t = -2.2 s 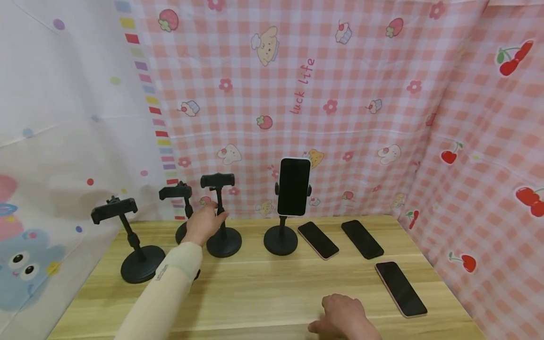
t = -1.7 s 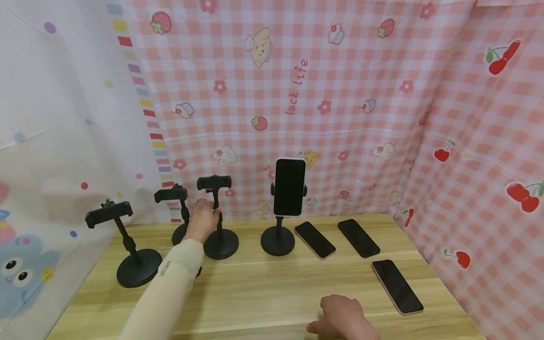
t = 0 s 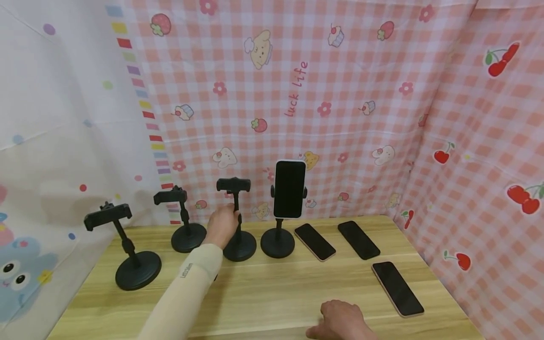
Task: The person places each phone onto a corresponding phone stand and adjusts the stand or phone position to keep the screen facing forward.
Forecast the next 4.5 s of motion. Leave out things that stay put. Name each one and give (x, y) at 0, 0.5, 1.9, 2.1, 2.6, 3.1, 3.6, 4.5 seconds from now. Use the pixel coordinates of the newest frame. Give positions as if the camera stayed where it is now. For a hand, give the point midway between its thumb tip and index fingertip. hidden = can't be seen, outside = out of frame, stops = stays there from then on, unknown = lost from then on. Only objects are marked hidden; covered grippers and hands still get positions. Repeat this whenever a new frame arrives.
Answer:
left hand: (238, 210) (238, 208) (242, 183) (242, 183) (240, 182) (244, 182) (240, 180) (235, 183)
right hand: (312, 322) (312, 321) (311, 323) (311, 323) (314, 321) (317, 319) (341, 299) (381, 282)

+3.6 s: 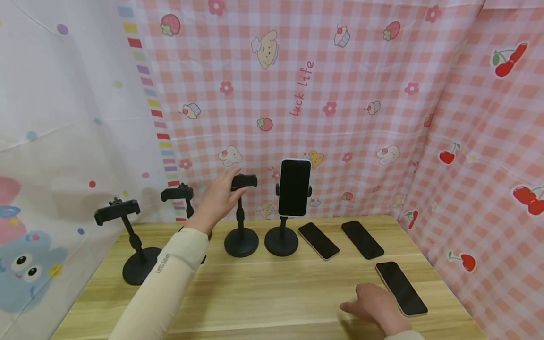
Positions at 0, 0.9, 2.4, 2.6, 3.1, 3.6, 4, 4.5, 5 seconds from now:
pink-edged smartphone: (401, 288) (401, 288) (399, 289) (398, 289) (399, 291) (398, 294) (393, 294) (370, 287) (347, 278)
right hand: (344, 297) (385, 282) (396, 299) (395, 299) (396, 300) (394, 302) (387, 302) (368, 297) (345, 289)

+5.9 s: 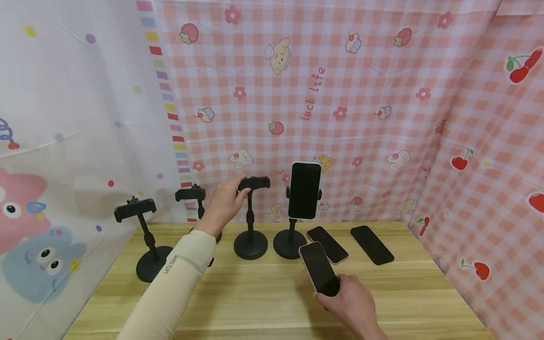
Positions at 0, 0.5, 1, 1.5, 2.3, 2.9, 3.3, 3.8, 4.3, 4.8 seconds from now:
pink-edged smartphone: (320, 270) (309, 265) (301, 261) (286, 245) (267, 221) (257, 201) (253, 191) (250, 185) stops
left hand: (249, 181) (245, 181) (245, 184) (243, 184) (241, 186) (240, 185) (242, 186) (239, 186) (241, 188) (244, 191)
right hand: (323, 282) (312, 277) (304, 271) (288, 256) (266, 234) (255, 214) (252, 204) (247, 199) stops

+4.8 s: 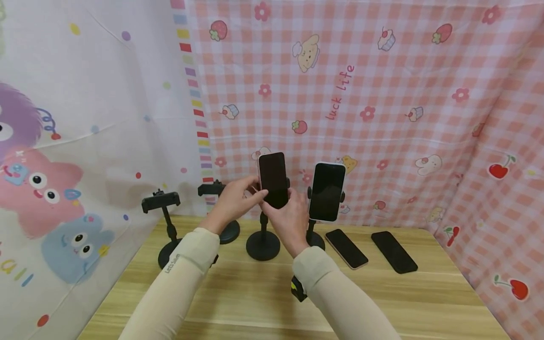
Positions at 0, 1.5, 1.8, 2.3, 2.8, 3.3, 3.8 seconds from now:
right hand: (270, 195) (280, 185) (278, 179) stops

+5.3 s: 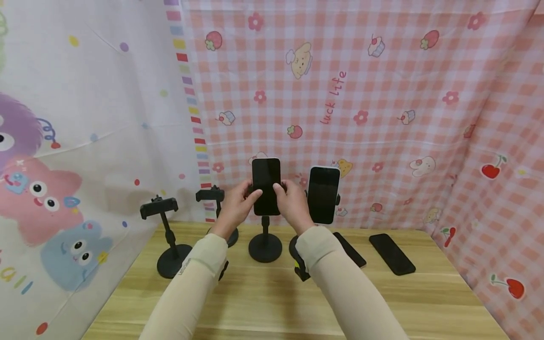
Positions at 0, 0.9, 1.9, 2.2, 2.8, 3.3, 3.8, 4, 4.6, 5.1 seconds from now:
left hand: (261, 188) (261, 189) (262, 189) (261, 189) (261, 190) (263, 187) (257, 191) (257, 200) (259, 224) (254, 236)
right hand: (274, 183) (275, 183) (275, 184) (274, 184) (274, 184) (276, 183) (276, 193) (274, 203) (275, 224) (280, 245)

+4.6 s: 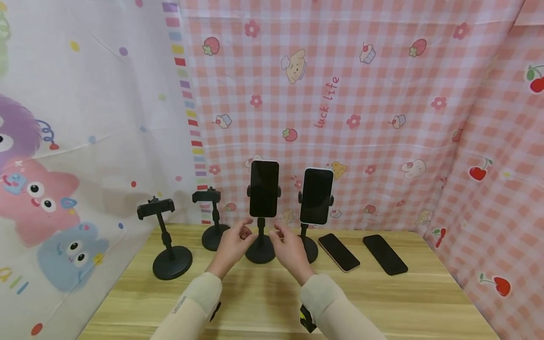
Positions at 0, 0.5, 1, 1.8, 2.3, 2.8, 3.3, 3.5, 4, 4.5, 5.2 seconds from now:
short black phone stand: (215, 214) (215, 214) (215, 214) (215, 214) (215, 214) (215, 214) (215, 214) (216, 214) (217, 215) (219, 218) (221, 227)
left hand: (255, 225) (249, 237) (244, 244) (228, 248) (220, 241) (214, 231) (214, 216) (215, 209) (218, 204) (218, 209) (223, 213)
right hand: (271, 225) (275, 246) (291, 255) (304, 267) (311, 284) (319, 297) stops

